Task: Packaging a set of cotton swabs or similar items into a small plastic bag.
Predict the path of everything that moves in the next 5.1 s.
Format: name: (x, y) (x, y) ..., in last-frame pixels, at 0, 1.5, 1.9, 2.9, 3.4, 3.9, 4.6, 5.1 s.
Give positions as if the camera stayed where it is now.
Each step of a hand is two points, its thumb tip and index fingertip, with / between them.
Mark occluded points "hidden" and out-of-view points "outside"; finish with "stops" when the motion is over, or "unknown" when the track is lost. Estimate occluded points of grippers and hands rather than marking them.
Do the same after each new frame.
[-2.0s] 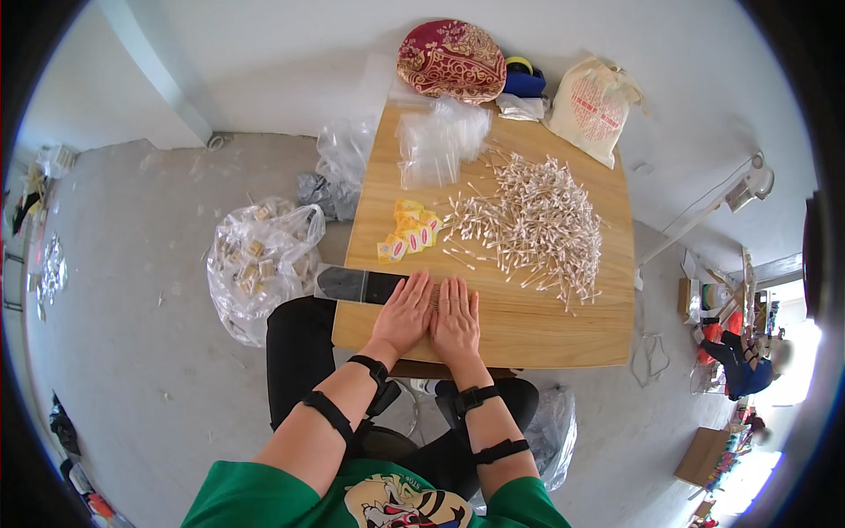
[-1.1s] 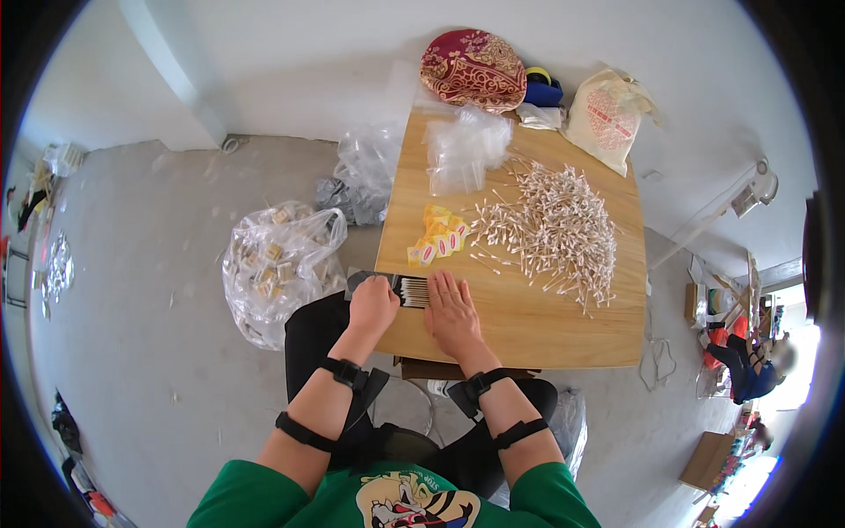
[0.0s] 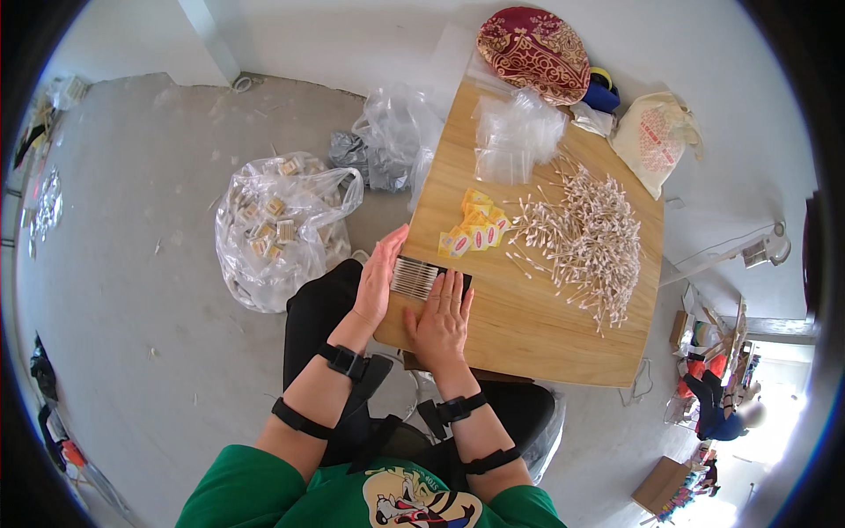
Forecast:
left hand: (379, 243)/(405, 227) (377, 244)/(402, 227) (370, 242)/(400, 227) (475, 295)/(478, 269) (475, 304)/(478, 278) (474, 299)/(479, 270) (482, 310)/(488, 287) (479, 310)/(485, 288)
right hand: (411, 308)/(444, 274) (404, 306)/(436, 269) (386, 304)/(422, 267) (594, 320)/(615, 315) (543, 288)/(565, 280) (519, 310)/(529, 297) (531, 245)/(552, 216) (583, 243)/(587, 230)

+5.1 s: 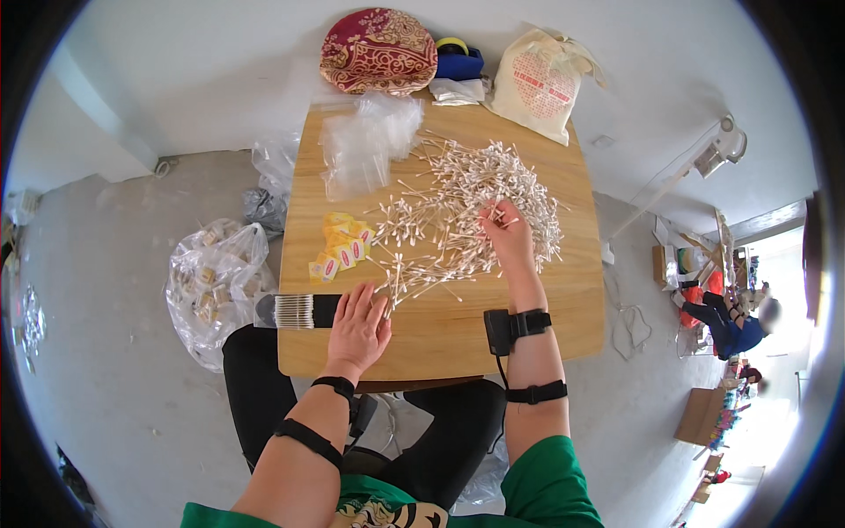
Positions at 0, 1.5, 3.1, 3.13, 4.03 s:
right hand: (480, 220)/(481, 205) (431, 253)/(432, 249) (468, 291)/(469, 271) (470, 286)/(470, 265) (473, 318)/(477, 304)

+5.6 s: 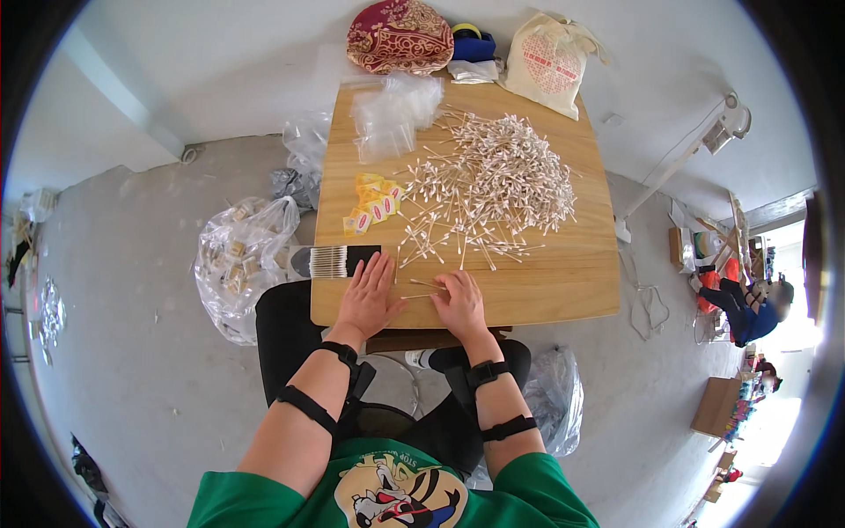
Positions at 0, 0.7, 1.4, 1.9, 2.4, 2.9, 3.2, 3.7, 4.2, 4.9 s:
right hand: (439, 289)/(441, 284) (423, 258)/(424, 257) (406, 269)/(411, 268) (447, 255)/(446, 249) (418, 276)/(421, 274) (449, 254)/(455, 256) (445, 270)/(447, 269) (425, 263)/(425, 262) (430, 274)/(426, 267) (429, 266)/(428, 264)

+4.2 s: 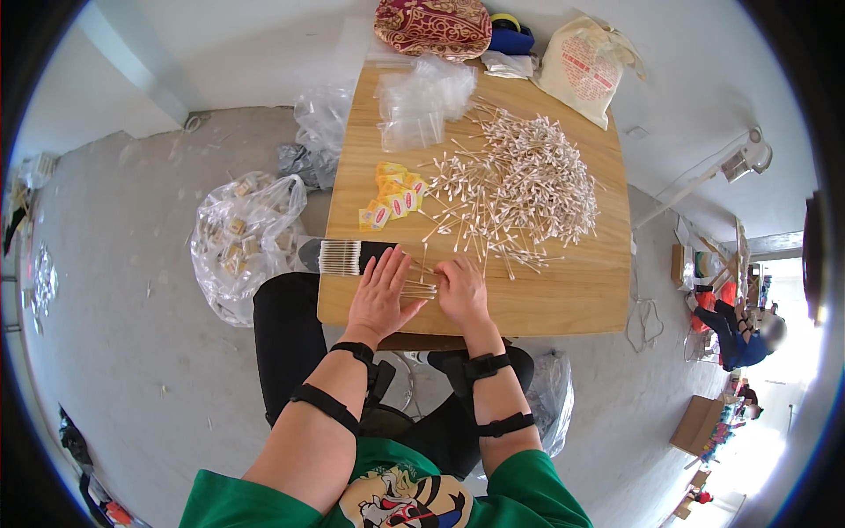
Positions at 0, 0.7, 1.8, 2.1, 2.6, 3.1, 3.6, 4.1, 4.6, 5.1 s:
single cotton swab: hidden hidden hidden hidden (426, 271) (440, 346) hidden hidden hidden hidden
right hand: (444, 275)/(441, 268) (443, 267)/(443, 264) (437, 273)/(439, 271) (435, 274)/(437, 272) (444, 276)/(442, 277) (447, 356)/(447, 359) (426, 247)/(431, 239) (439, 270)/(438, 265) (433, 255)/(434, 251) (424, 275)/(429, 270)

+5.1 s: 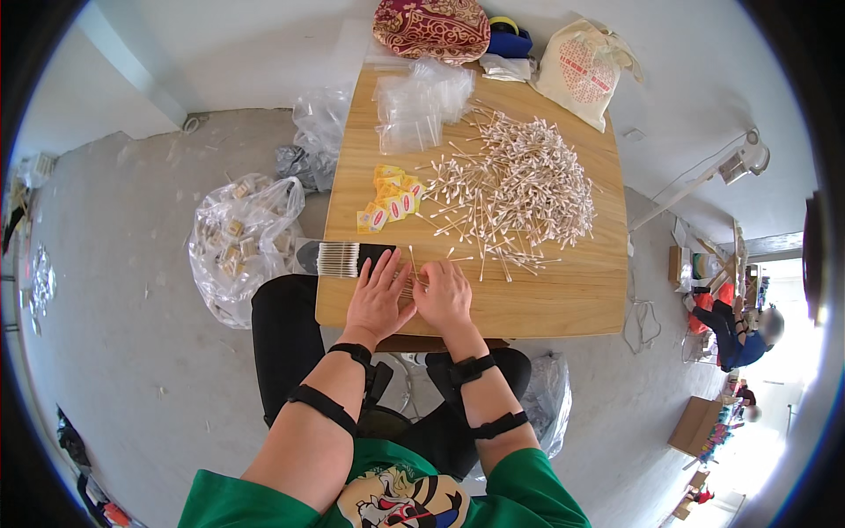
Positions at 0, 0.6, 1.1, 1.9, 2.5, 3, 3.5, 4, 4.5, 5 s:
right hand: (421, 277)/(427, 272) (447, 273)/(450, 273) (434, 269)/(436, 267) (428, 263)/(429, 262) (441, 238)/(446, 236) (438, 259)/(435, 257) (440, 277)/(441, 256) (413, 293)/(425, 258) (408, 286)/(422, 253) (413, 274)/(434, 249)

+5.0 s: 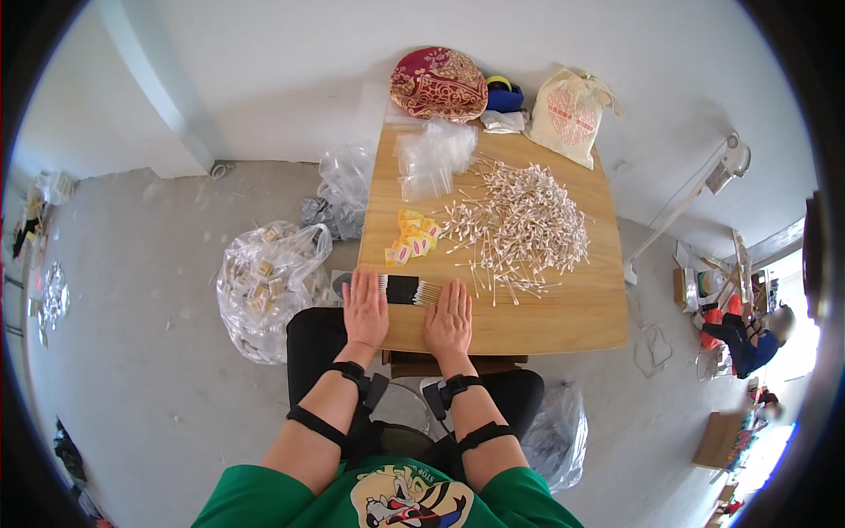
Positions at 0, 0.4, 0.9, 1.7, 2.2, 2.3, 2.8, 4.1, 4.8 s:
second bunch of cotton swabs: (428, 293) (398, 290) (398, 290) (398, 290) (398, 290) (398, 290) (427, 293) (447, 294) (443, 286)
small yellow and pink label: hidden (409, 256) (412, 254) (390, 292) (378, 291) (376, 293) (369, 288) stops
left hand: (382, 295)/(376, 270) (371, 291)/(364, 266) (375, 293)/(369, 269) (378, 292)/(371, 268) (378, 292)/(371, 268) (377, 293)/(371, 269) (428, 309)/(432, 280) (423, 307)/(423, 279) (428, 313)/(429, 285)
right hand: (432, 306)/(451, 283) (419, 268)/(430, 256) (411, 261)/(422, 253) (399, 285)/(403, 281) (389, 282)/(393, 281) (390, 284)/(395, 281) (454, 320)/(471, 294) (472, 314)/(472, 301) (433, 318)/(444, 287)

